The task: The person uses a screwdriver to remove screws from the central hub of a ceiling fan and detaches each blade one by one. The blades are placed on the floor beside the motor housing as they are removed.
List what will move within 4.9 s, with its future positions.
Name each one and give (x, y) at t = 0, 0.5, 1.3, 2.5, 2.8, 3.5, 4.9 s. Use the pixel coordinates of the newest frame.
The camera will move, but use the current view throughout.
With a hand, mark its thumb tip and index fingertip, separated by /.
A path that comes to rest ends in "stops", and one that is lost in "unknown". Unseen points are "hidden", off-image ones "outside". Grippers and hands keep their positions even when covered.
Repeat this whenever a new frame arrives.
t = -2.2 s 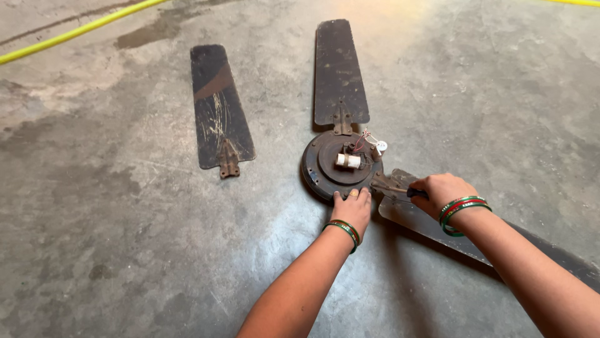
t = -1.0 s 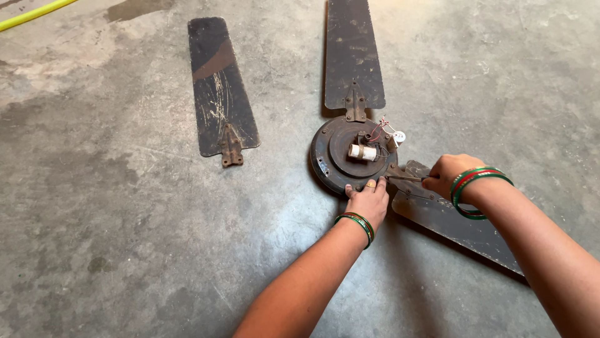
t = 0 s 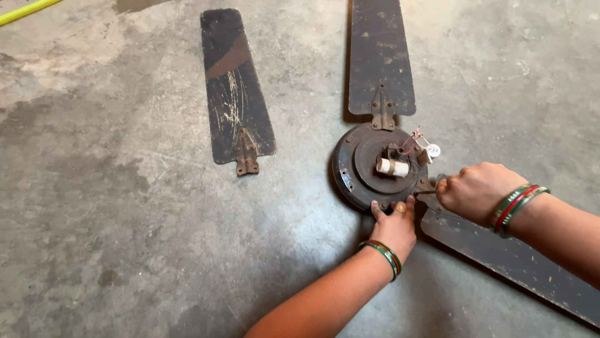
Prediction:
blue-handled screwdriver: (439, 191) (432, 197) hidden (437, 200) (436, 198) (428, 203) (471, 201)
left hand: (404, 233)/(407, 212) (394, 232)/(398, 218) (398, 220)/(399, 207) (398, 232)/(400, 212) (398, 227)/(402, 207) (403, 232)/(406, 215) (414, 237)/(417, 220)
right hand: (457, 194)/(458, 189) (441, 202)/(437, 188) (424, 183)/(422, 177) (442, 205)/(440, 206) (437, 204)/(435, 201) (433, 207)/(446, 204) (472, 208)/(490, 210)

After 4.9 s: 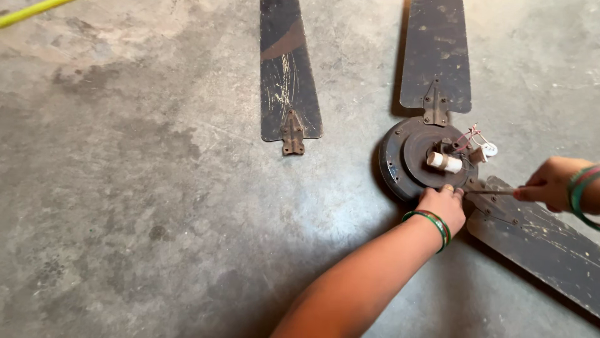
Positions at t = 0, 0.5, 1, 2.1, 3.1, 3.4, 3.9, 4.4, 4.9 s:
blue-handled screwdriver: (513, 192) (507, 191) (501, 192) (485, 195) (475, 192) (482, 186) (491, 181) (500, 185) (493, 176)
left hand: (448, 220)/(452, 206) (450, 221)/(455, 209) (448, 222)/(449, 216) (434, 213)/(435, 202) (437, 215)/(434, 209) (434, 214)/(437, 203) (425, 216)/(440, 193) (441, 211)/(449, 195) (436, 219)/(453, 193)
right hand: (513, 200)/(532, 203) (519, 201)/(530, 199) (488, 182)/(506, 189) (484, 196)/(502, 189) (472, 193)/(492, 171) (486, 185)/(521, 189) (491, 185)/(529, 197) (491, 172)/(524, 152) (493, 175)/(524, 171)

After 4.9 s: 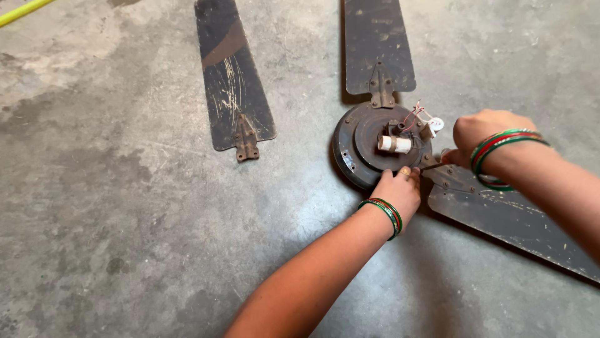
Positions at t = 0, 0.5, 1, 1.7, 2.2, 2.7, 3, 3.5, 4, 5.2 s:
blue-handled screwdriver: (442, 163) (427, 167) (439, 164) (417, 178) (416, 153) (422, 149) (429, 148) (425, 166) (433, 155) (450, 164)
left hand: (400, 212)/(412, 184) (401, 204)/(414, 175) (393, 216)/(406, 184) (391, 220)/(410, 181) (409, 168)/(408, 164) (419, 159)/(408, 164) (425, 162)/(418, 161) (433, 175)/(425, 155) (450, 166)/(433, 153) (456, 171)/(447, 158)
right hand: (442, 162)/(471, 154) (438, 160)/(444, 159) (441, 165)/(465, 154) (437, 177)/(441, 182) (424, 119)/(420, 115) (407, 97)/(415, 116) (442, 89)/(429, 109) (431, 135)/(444, 93) (446, 153)/(452, 149) (482, 168)/(458, 159)

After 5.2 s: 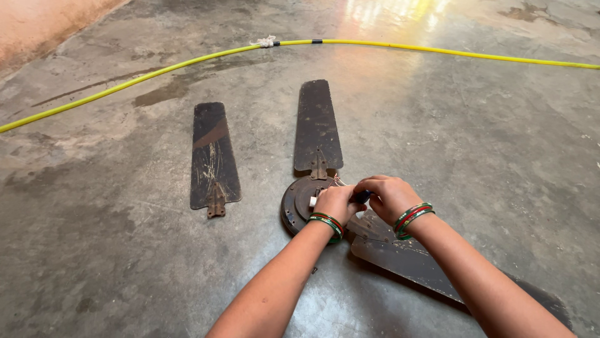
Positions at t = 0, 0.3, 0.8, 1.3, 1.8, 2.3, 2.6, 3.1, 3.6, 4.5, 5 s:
right hand: (372, 198)/(357, 192) (362, 196)/(364, 190) (354, 203)/(359, 188) (358, 204)/(352, 187) (358, 197)/(360, 186) (357, 196)/(364, 181) (360, 193)/(369, 189) (357, 197)/(366, 184) (362, 192)/(357, 181) (362, 189)/(363, 176) (373, 191)/(360, 182)

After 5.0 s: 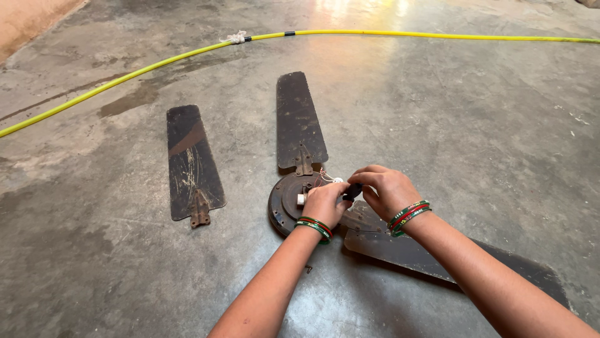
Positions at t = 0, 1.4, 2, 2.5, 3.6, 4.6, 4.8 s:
blue-handled screwdriver: (348, 195) (349, 194) (348, 196) (350, 200) (346, 202) (347, 208) (356, 231)
left hand: (351, 202)/(351, 188) (353, 202)/(350, 191) (353, 204)/(349, 190) (350, 206)/(353, 189) (353, 211)/(339, 197) (340, 211)/(344, 203) (348, 225)/(351, 220)
right hand: (366, 190)/(352, 181) (355, 188)/(353, 176) (362, 191)/(349, 181) (361, 193)/(353, 186) (357, 203)/(344, 197) (355, 206)/(354, 195) (371, 245)/(370, 234)

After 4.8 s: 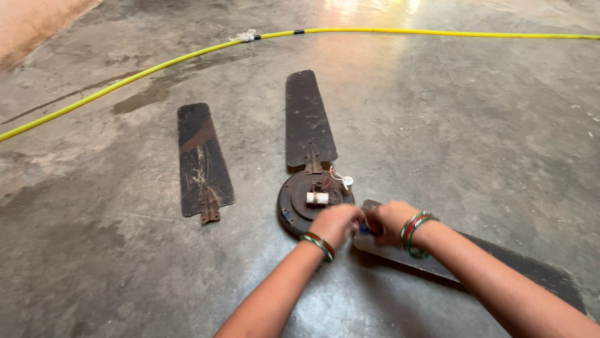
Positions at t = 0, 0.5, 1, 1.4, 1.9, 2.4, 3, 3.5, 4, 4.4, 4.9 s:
blue-handled screwdriver: (363, 228) (336, 286) (337, 289) (337, 289) (337, 289) (337, 289) (337, 289) (337, 289) (340, 263) (396, 196) (382, 202)
small metal screw: hidden (349, 217) (346, 219) (348, 215) (323, 247) (315, 266) (317, 261) (313, 268) (313, 268) hidden hidden
left hand: (355, 222)/(358, 218) (323, 265)/(327, 268) (331, 256)/(332, 244) (325, 257)/(324, 245) (322, 248)/(325, 248) (314, 265)/(316, 269) (303, 266)/(304, 259) (301, 281)/(305, 278) (303, 256)/(306, 254) (344, 245)/(345, 218) (348, 238)/(349, 217)
right hand: (378, 242)/(377, 231) (350, 298)/(347, 289) (347, 229)/(350, 216) (353, 221)/(351, 215) (328, 249)/(326, 243) (317, 269)/(318, 266) (330, 264)/(330, 259) (334, 269)/(321, 257) (341, 271)/(344, 269) (400, 202)/(400, 195) (389, 207)/(383, 198)

